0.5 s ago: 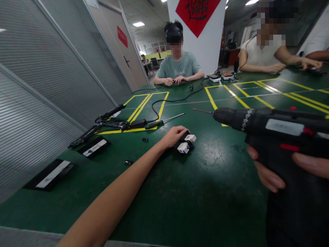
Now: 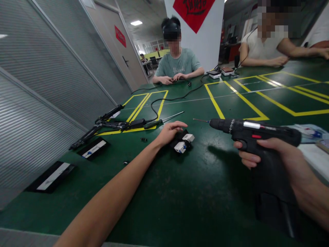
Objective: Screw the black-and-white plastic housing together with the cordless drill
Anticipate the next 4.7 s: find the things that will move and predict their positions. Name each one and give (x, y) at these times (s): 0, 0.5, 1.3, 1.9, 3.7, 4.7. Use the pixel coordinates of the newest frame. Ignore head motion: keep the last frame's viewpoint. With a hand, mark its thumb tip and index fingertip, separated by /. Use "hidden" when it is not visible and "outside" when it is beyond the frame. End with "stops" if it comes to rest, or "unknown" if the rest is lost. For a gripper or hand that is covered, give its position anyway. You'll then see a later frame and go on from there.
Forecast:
black cordless drill: (260, 144) (247, 152) (245, 153) (244, 153) (245, 154) (248, 157)
black-and-white plastic housing: (182, 141) (179, 141) (173, 139) (174, 139) stops
left hand: (180, 131)/(187, 129) (178, 133)/(177, 133) (174, 130)/(170, 131) (176, 126)/(179, 124) (176, 127)/(178, 128) (177, 126)/(180, 128)
right hand: (258, 144)/(248, 147) (243, 147)/(230, 151) (244, 151)/(229, 162) (243, 152)/(230, 163) (246, 160)/(231, 167) (245, 164)/(233, 173)

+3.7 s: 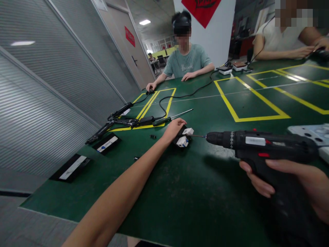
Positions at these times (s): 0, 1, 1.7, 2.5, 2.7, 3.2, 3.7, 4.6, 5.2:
right hand: (265, 161)/(246, 168) (264, 165)/(250, 175) (267, 167)/(254, 176) (265, 164)/(249, 173) (264, 165)/(249, 175) (265, 163)/(248, 173) (265, 164)/(248, 175) (264, 163)/(247, 172) (263, 162)/(251, 176)

